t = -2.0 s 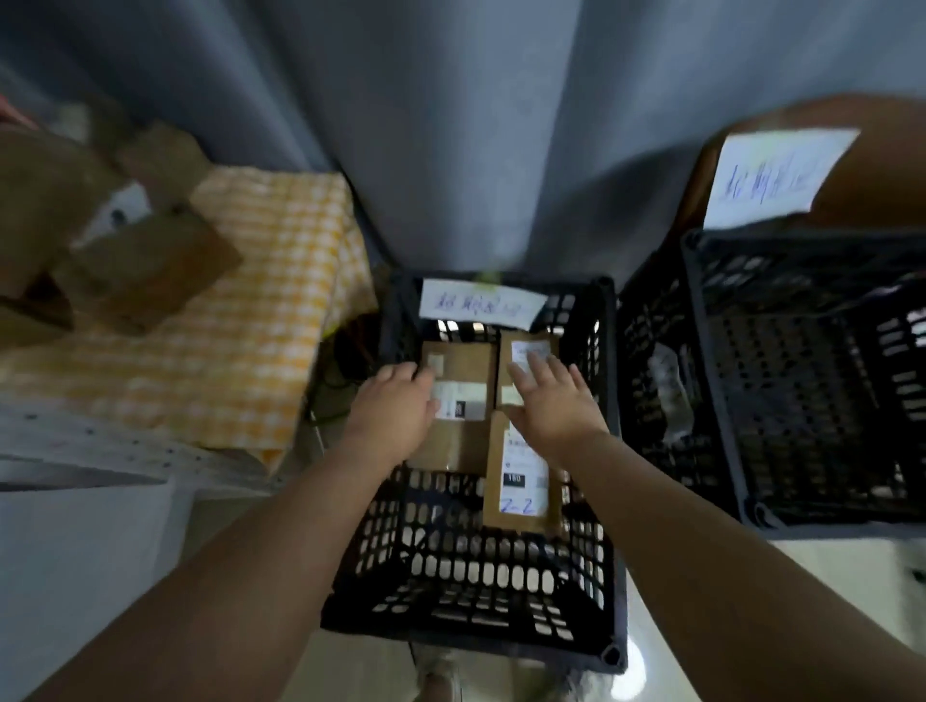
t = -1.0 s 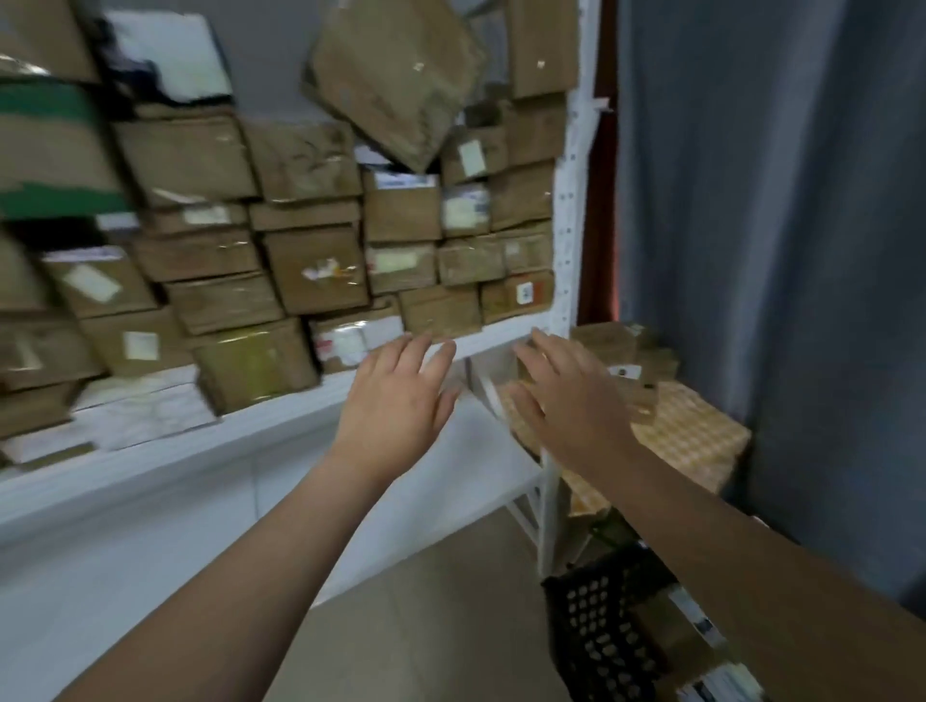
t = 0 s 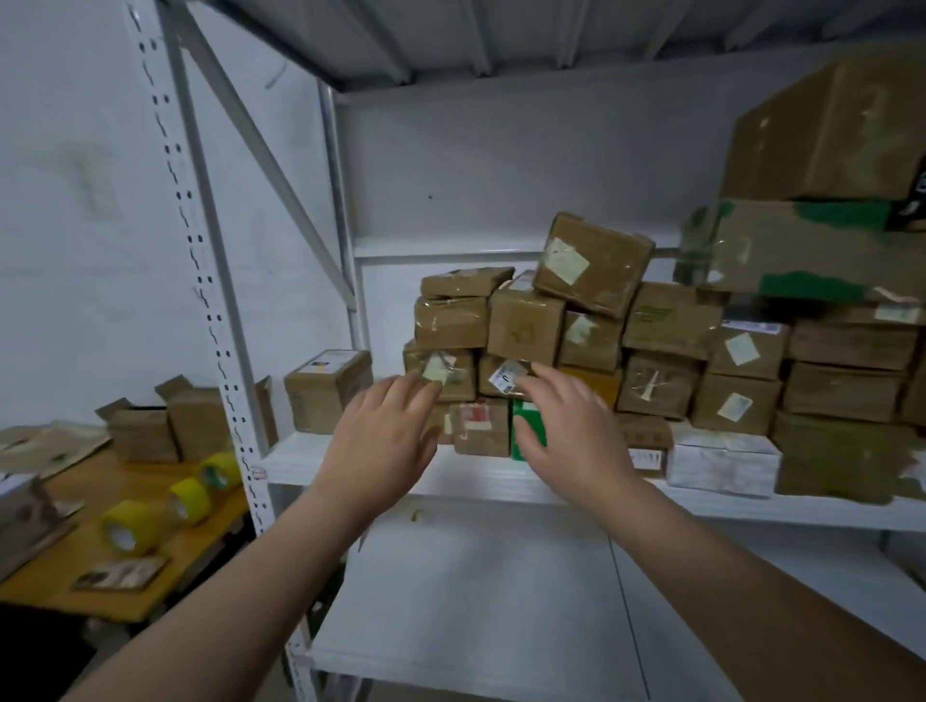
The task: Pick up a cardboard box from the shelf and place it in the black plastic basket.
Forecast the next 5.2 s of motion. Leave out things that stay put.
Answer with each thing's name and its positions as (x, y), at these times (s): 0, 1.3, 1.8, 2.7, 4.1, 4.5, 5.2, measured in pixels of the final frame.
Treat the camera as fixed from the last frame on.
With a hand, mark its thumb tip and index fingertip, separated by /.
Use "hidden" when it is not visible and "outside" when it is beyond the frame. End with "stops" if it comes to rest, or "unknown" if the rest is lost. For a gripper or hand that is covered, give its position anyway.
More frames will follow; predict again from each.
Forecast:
flat cardboard box with small white label: (466, 282) (427, 257) (376, 276) (361, 267) (333, 353) (330, 361) (320, 363)
left hand: (426, 441)/(426, 394) (390, 302)/(393, 277) (339, 261)/(310, 219) (306, 285)/(289, 255) (316, 360)/(315, 350) (322, 371)/(312, 362) (313, 396)/(310, 364)
right hand: (516, 414)/(514, 374) (428, 272)/(447, 245) (398, 268)/(391, 243) (398, 245)/(409, 239) (335, 361)/(345, 359) (341, 366)/(347, 361) (329, 361)/(337, 350)

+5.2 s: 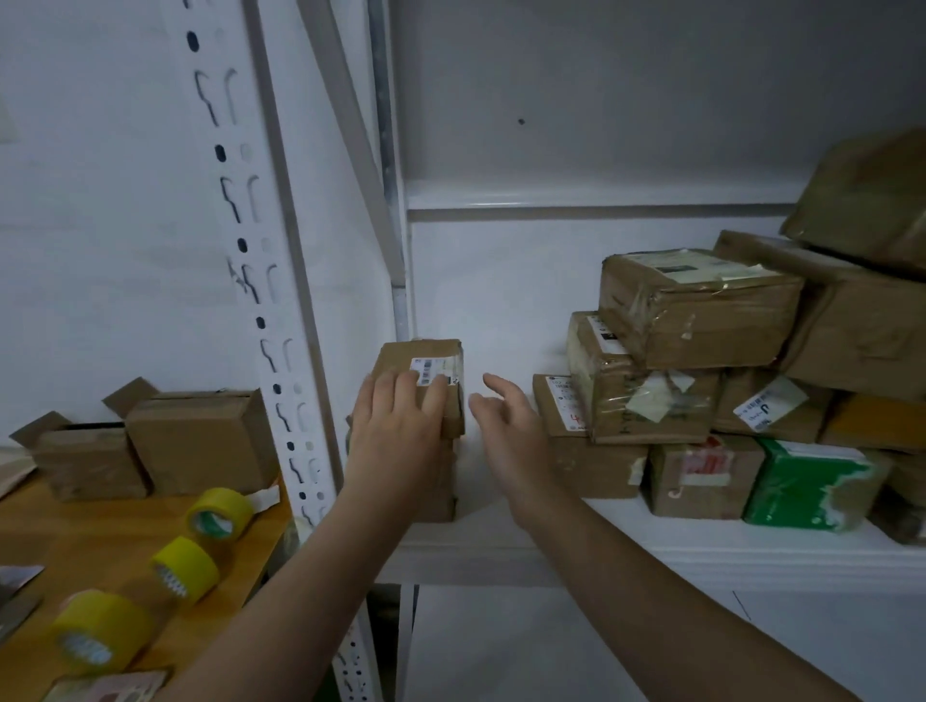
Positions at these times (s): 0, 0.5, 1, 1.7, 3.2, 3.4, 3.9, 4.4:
taped cardboard box with 15H label: (697, 307) (706, 306) (717, 287) (704, 238) outside outside hidden hidden
left hand: (438, 446)/(425, 390) (701, 345)/(670, 247) (695, 354)/(687, 298) (655, 307)/(623, 276) (866, 593)/(786, 493) outside/(886, 619) outside unknown
right hand: (477, 391)/(475, 368) (799, 326)/(792, 288) (816, 331)/(828, 276) (799, 316)/(832, 269) outside outside unknown

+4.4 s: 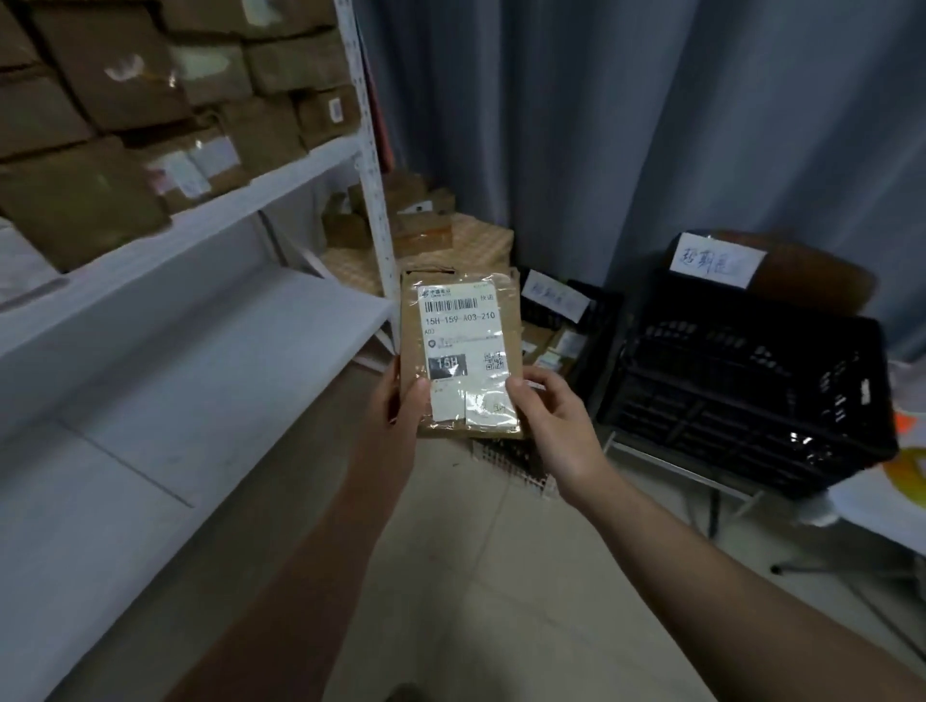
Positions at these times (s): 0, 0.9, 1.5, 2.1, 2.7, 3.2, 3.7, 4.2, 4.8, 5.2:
taped cardboard box with 15H label: (462, 352) (536, 278) (572, 307) (579, 342) (578, 323) (575, 337) stops
left hand: (426, 382)/(434, 350) (518, 265)/(520, 262) (557, 301)/(558, 299) (559, 337)/(553, 339) (537, 312)/(539, 310) (553, 217)/(554, 202) (490, 83)/(475, 55) (11, 91)/outside unknown
right hand: (508, 379)/(507, 371) (551, 281)/(562, 281) (573, 320)/(580, 301) (567, 350)/(575, 333) (561, 334)/(569, 319) (574, 232)/(578, 215) (524, 73)/(521, 43) (131, 59)/outside unknown

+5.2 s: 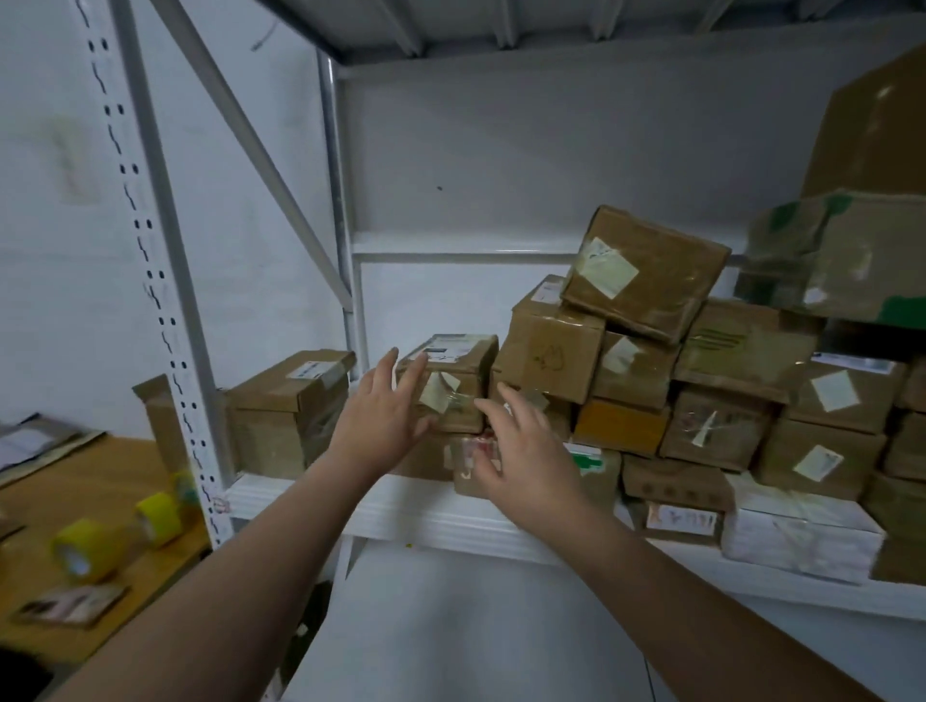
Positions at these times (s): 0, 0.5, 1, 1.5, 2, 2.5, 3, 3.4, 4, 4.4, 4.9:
cardboard box with 220 label marked 3-2-2: (451, 379) (438, 369) (391, 335) (372, 346) (366, 355) (398, 430) outside outside hidden hidden outside
left hand: (436, 415)/(418, 350) (427, 406)/(421, 355) (366, 368)/(356, 351) (345, 377)/(335, 347) (338, 384)/(329, 354) (352, 461)/(365, 416) outside outside outside outside outside
right hand: (469, 440)/(474, 393) (443, 395)/(478, 361) (401, 363)/(425, 369) (378, 375)/(411, 338) (375, 385)/(399, 349) (388, 474)/(452, 434) outside unknown

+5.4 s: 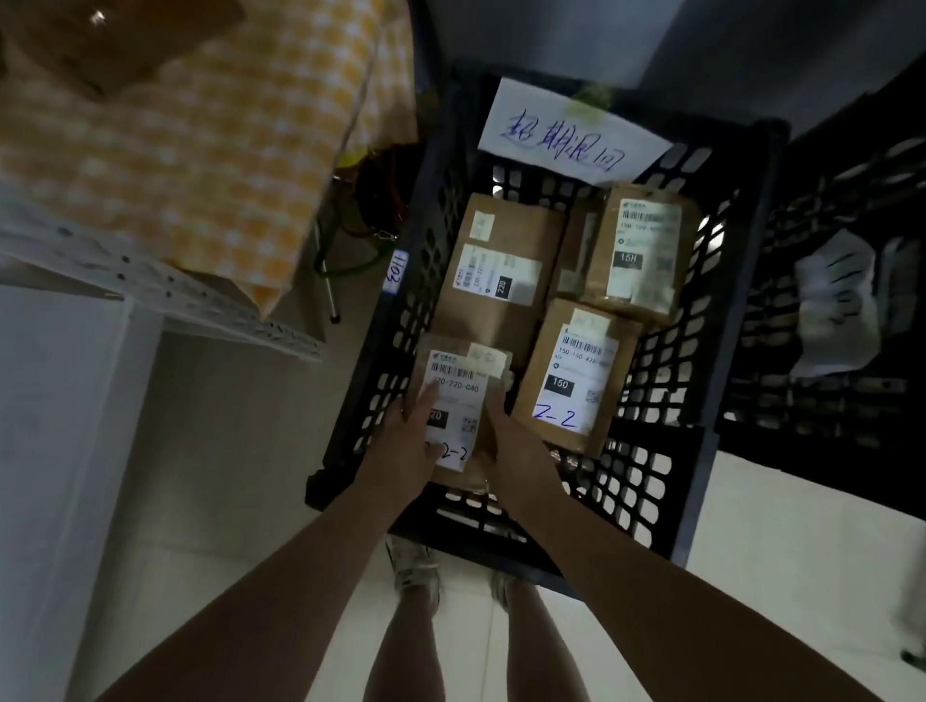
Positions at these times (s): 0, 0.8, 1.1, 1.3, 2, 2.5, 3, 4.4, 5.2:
cardboard box with 220 label marked 3-2-2: (457, 410) (465, 414) (467, 417) (465, 422) (450, 406) (449, 427) (449, 427) hidden hidden
left hand: (440, 440)/(430, 377) (468, 382)/(433, 325) (459, 366)/(425, 332) (462, 391)/(447, 341) (460, 431)/(486, 378) (445, 420)/(450, 338) unknown
right hand: (480, 444)/(490, 377) (493, 388)/(495, 347) (510, 360)/(509, 345) (494, 390)/(487, 372) (517, 402)/(546, 344) (506, 403)/(535, 325) unknown

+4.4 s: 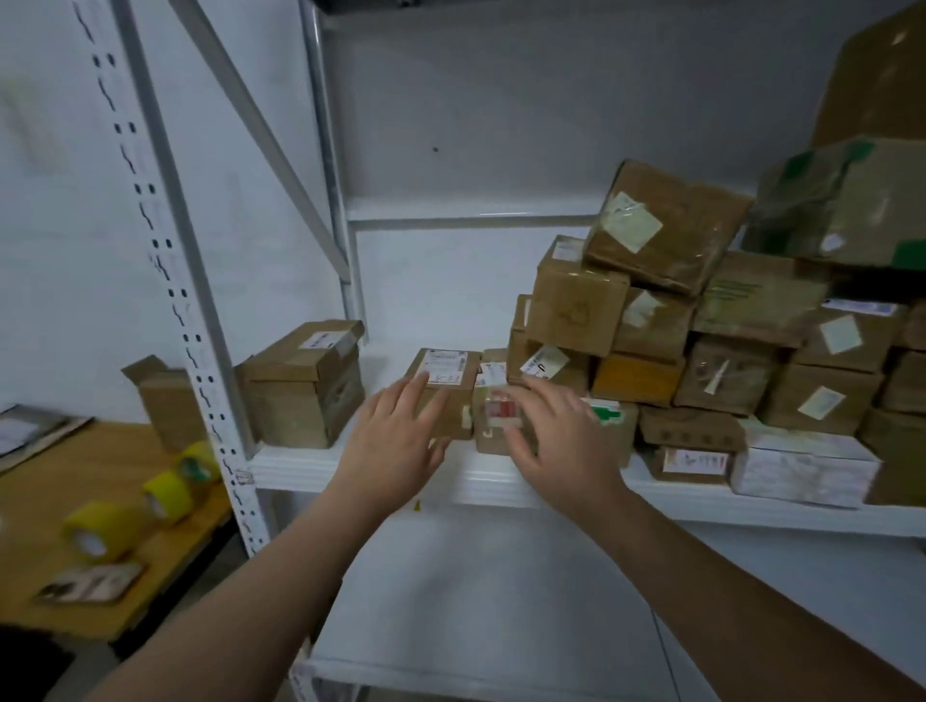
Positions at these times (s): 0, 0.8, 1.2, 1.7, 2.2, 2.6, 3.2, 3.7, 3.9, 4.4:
cardboard box marked 4-3-37 in red: (441, 385) (435, 378) (418, 386) (409, 378) (341, 272) (311, 303) (309, 321) stops
left hand: (440, 447)/(438, 391) (420, 432)/(423, 395) (395, 416)/(380, 396) (373, 406)/(367, 380) (281, 314)/(287, 272) (251, 314)/(263, 278) (274, 317)/(280, 293) (400, 299)/(403, 270) (487, 290)/(494, 255) (641, 207)/(654, 133)
right hand: (510, 423)/(506, 394) (451, 398)/(476, 377) (435, 414)/(463, 386) (406, 412)/(423, 381) (331, 331)/(337, 282) (294, 318)/(309, 285) (309, 320)/(323, 294) (464, 297)/(468, 278) (558, 291)/(566, 269) (694, 218)/(761, 161)

